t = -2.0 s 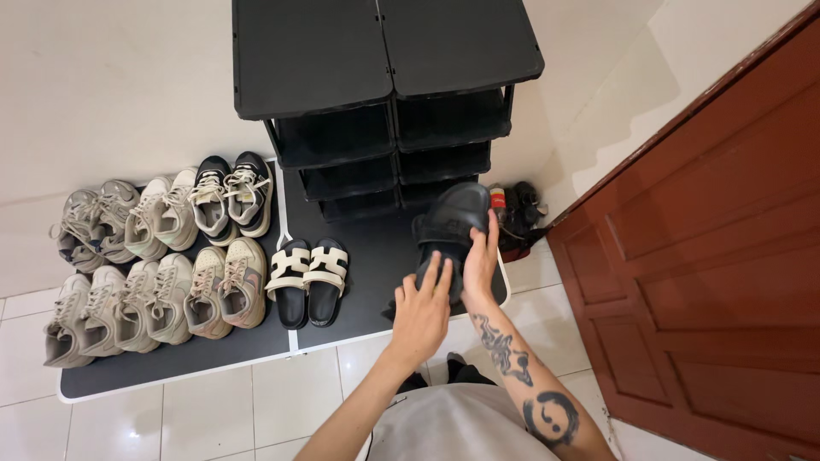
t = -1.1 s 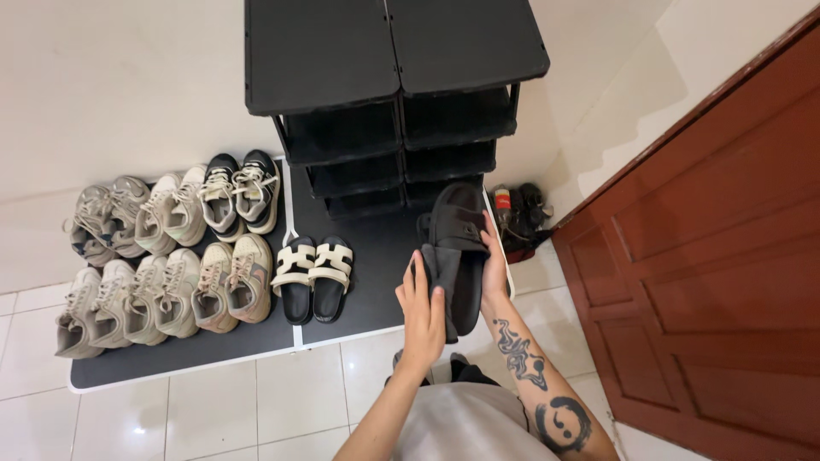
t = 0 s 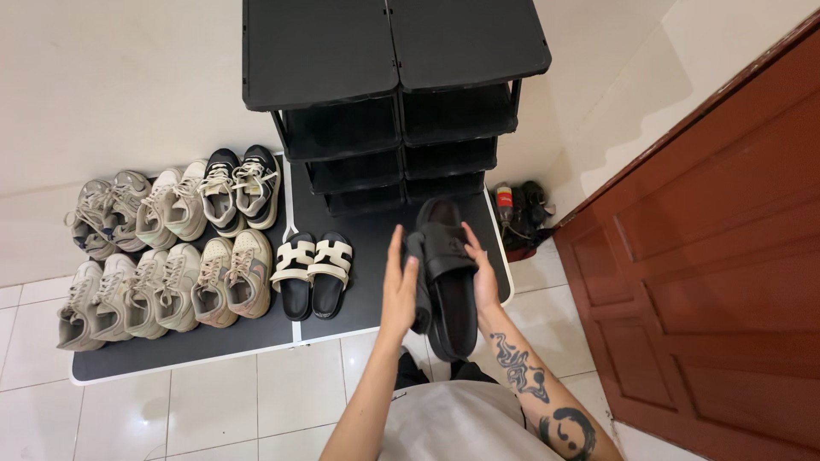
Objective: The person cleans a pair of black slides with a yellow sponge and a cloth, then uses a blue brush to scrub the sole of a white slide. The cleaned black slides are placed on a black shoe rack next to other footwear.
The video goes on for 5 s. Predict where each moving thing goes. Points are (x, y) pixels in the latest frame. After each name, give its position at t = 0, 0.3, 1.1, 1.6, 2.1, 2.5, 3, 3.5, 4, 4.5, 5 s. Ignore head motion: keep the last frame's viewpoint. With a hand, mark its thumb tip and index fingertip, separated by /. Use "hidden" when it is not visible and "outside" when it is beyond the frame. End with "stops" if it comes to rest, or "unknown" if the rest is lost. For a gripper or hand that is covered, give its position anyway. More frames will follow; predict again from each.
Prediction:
black slide sandal: (447, 275) (447, 263) (445, 265) (439, 279) (435, 290) (439, 291) (443, 315) (446, 294) (441, 300) (446, 314) (439, 290)
gray and yellow cloth: (416, 279) (420, 301) (402, 265) (390, 249) (375, 235) (381, 245) (402, 236) (385, 240) (379, 261) (385, 250) (384, 260)
left hand: (411, 257)/(398, 224) (423, 280)/(406, 251) (412, 262)/(400, 234) (397, 252)/(389, 228) (385, 239)/(384, 213) (390, 249)/(383, 226) (403, 250)/(417, 237) (390, 241)/(389, 223) (391, 264)/(384, 227) (396, 247)/(409, 236) (386, 250)/(385, 229)
right hand: (468, 247)/(460, 222) (473, 235)/(460, 209) (468, 237)/(458, 206) (457, 255)/(454, 223) (443, 267)/(437, 229) (447, 269)/(442, 233) (440, 294)/(422, 260) (449, 267)/(441, 234) (446, 274)/(433, 241) (445, 290)/(428, 257) (445, 260)/(439, 231)

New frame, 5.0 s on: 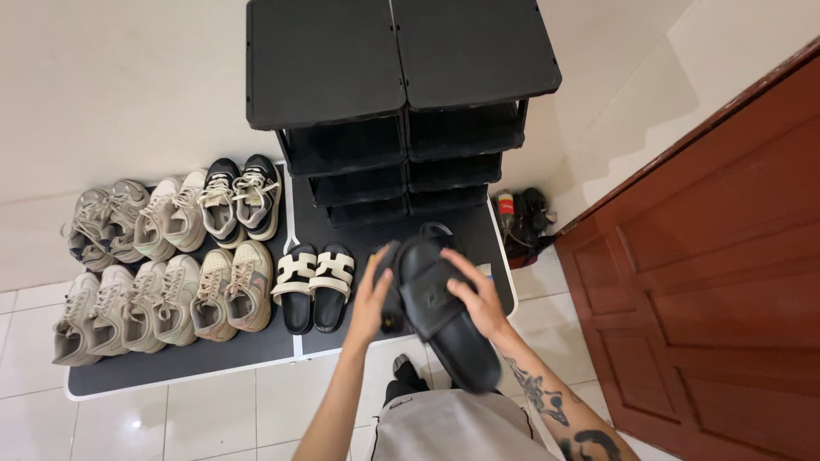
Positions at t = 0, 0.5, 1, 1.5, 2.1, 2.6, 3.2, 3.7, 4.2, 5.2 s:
black slide sandal: (445, 314) (450, 284) (462, 273) (456, 266) (443, 283) (440, 282) (452, 255) (451, 273) (457, 264) (444, 277)
gray and yellow cloth: (388, 282) (419, 259) (426, 275) (420, 260) (410, 232) (403, 229) (419, 263) (409, 276) (424, 305) (406, 259)
left hand: (391, 271)/(389, 248) (434, 270)/(427, 240) (445, 291)/(437, 260) (440, 270)/(433, 242) (429, 243)/(423, 216) (422, 238)/(416, 213) (437, 274)/(431, 246) (407, 273)/(412, 259) (423, 301)/(415, 271) (401, 250)/(397, 226)
right hand: (451, 283)/(445, 252) (459, 269)/(469, 233) (478, 256)/(489, 223) (470, 250)/(481, 218) (454, 261)/(465, 227) (449, 261)/(456, 226) (467, 241)/(479, 206) (473, 255)/(485, 222) (484, 243)/(488, 215) (469, 246)/(470, 227)

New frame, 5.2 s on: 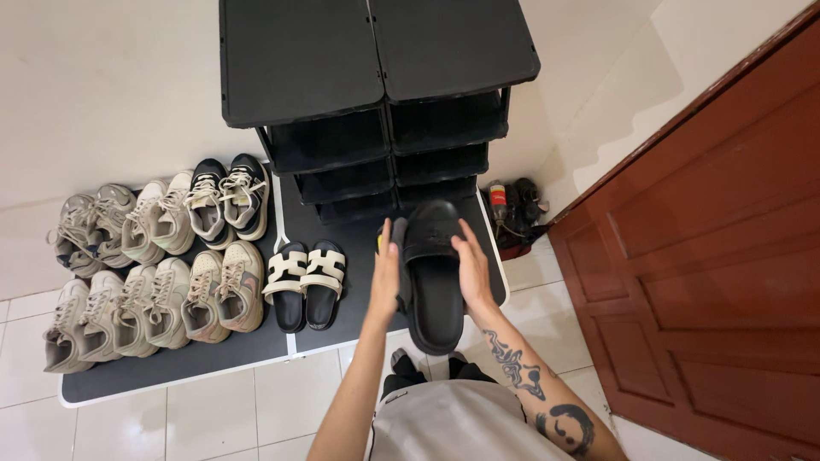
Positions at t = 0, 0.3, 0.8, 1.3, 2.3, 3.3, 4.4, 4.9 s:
black slide sandal: (434, 270) (435, 278) (451, 256) (431, 270) (406, 282) (406, 293) (412, 293) (445, 310)
gray and yellow cloth: (396, 254) (398, 257) (427, 331) (384, 275) (466, 258) (416, 259) (425, 262) (468, 263)
left hand: (390, 245)/(386, 221) (390, 250)/(395, 233) (430, 327)/(422, 296) (370, 265)/(390, 257) (371, 275)/(396, 268) (362, 267)/(393, 260) (364, 267)/(379, 256) (459, 311)/(418, 258)
right hand: (458, 238)/(459, 219) (463, 244)/(462, 222) (476, 228)/(471, 210) (458, 236)/(440, 217) (491, 256)/(481, 242) (422, 276)/(405, 243) (429, 286)/(416, 252) (470, 273)/(458, 246)

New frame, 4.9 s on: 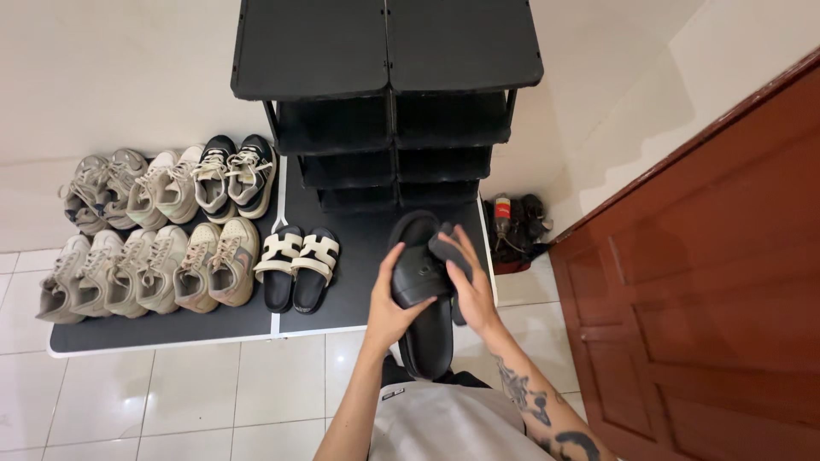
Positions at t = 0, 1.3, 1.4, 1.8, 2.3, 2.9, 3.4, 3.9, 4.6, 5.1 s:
black slide sandal: (422, 295) (415, 301) (415, 300) (417, 294) (405, 281) (409, 281) (408, 264) (408, 261) (413, 250) (407, 255)
gray and yellow cloth: (450, 254) (435, 266) (439, 280) (439, 268) (435, 278) (445, 273) (441, 290) (423, 293) (424, 285) (419, 290)
left hand: (435, 297)/(402, 242) (387, 293)/(378, 250) (386, 291)/(376, 249) (385, 284)/(373, 248) (400, 287)/(364, 251) (368, 278)/(401, 261) (377, 250)/(359, 231) (386, 247)/(375, 221) (385, 238)/(380, 212) (380, 243)/(375, 216)
right hand: (450, 263)/(442, 237) (438, 275)/(438, 237) (443, 282)/(447, 245) (442, 255)/(440, 226) (442, 276)/(437, 247) (449, 268)/(441, 251) (439, 296)/(439, 278) (426, 283)/(419, 254) (424, 276)/(417, 254) (422, 286)/(418, 259)

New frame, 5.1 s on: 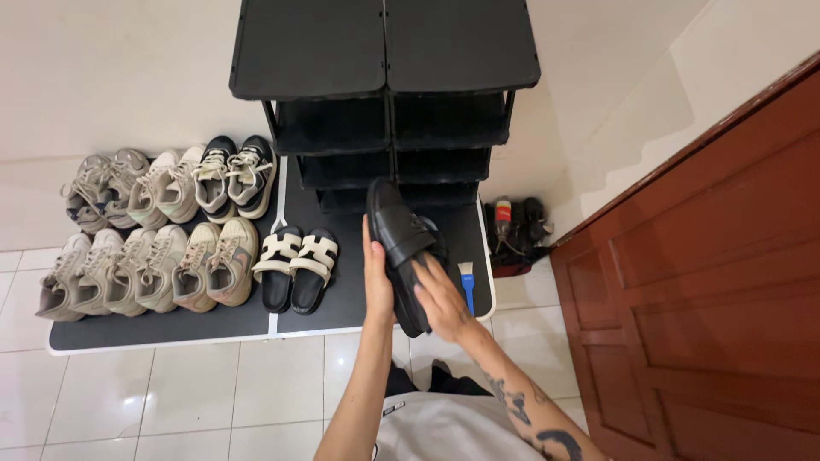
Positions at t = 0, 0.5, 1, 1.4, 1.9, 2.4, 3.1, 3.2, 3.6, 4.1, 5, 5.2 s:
black slide sandal: (402, 254) (391, 249) (381, 252) (408, 270) (385, 253) (385, 249) (395, 254) (389, 252) (390, 248) (457, 320) (384, 229) (392, 236)
gray and yellow cloth: (415, 289) (412, 287) (403, 316) (424, 289) (411, 298) (414, 297) (437, 276) (432, 274) (455, 282) (470, 245) (448, 273) (435, 282)
left hand: (375, 242)/(371, 214) (364, 245)/(361, 216) (349, 241)/(348, 215) (380, 259)/(377, 234) (354, 247)/(350, 226) (348, 252)/(379, 236) (357, 268)/(384, 245) (354, 266)/(380, 244) (348, 271)/(367, 239) (395, 264)/(450, 270) (340, 229)/(376, 214) (354, 237)/(373, 220)
right hand: (418, 285)/(414, 258) (414, 303)/(409, 269) (414, 342)/(412, 295) (414, 276)/(407, 259) (409, 323)/(401, 289) (415, 318)/(410, 284) (431, 282)/(445, 244) (425, 283)/(440, 243) (449, 283)/(455, 261) (478, 255)/(443, 242) (448, 290)/(449, 256) (432, 293)/(431, 265)

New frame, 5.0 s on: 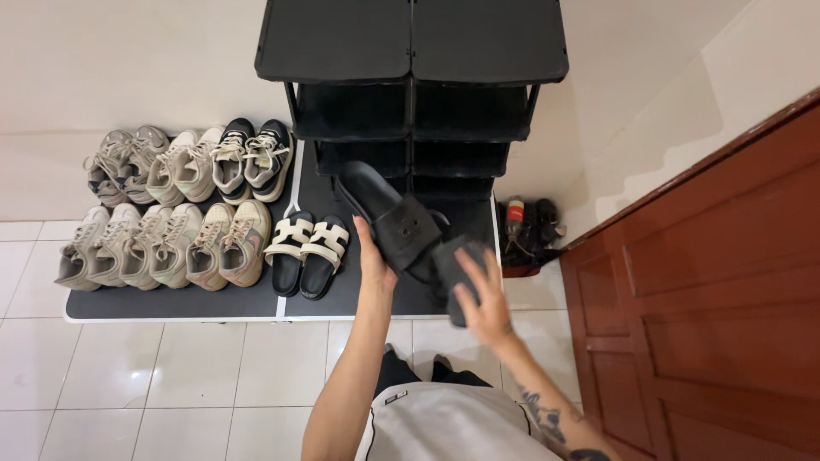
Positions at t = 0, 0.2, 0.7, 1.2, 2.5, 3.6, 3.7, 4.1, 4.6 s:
black slide sandal: (396, 223) (403, 230) (395, 227) (400, 226) (388, 218) (399, 227) (398, 225) (420, 230) (414, 224)
gray and yellow cloth: (459, 269) (445, 278) (451, 269) (448, 267) (436, 282) (446, 273) (441, 292) (464, 254) (457, 245)
left hand: (353, 220)/(389, 207) (367, 228)/(385, 213) (354, 220)/(390, 206) (355, 216)/(393, 202) (366, 213)/(361, 191) (371, 233)/(398, 216) (370, 232)/(398, 216) (391, 233)/(417, 218) (384, 229)/(396, 204)
right hand: (457, 285)/(461, 252) (441, 288)/(442, 260) (449, 282)/(449, 255) (446, 279)/(443, 255) (445, 292)/(434, 273) (448, 277)/(448, 258) (456, 290)/(452, 274) (466, 257)/(466, 243) (461, 253)/(464, 231)

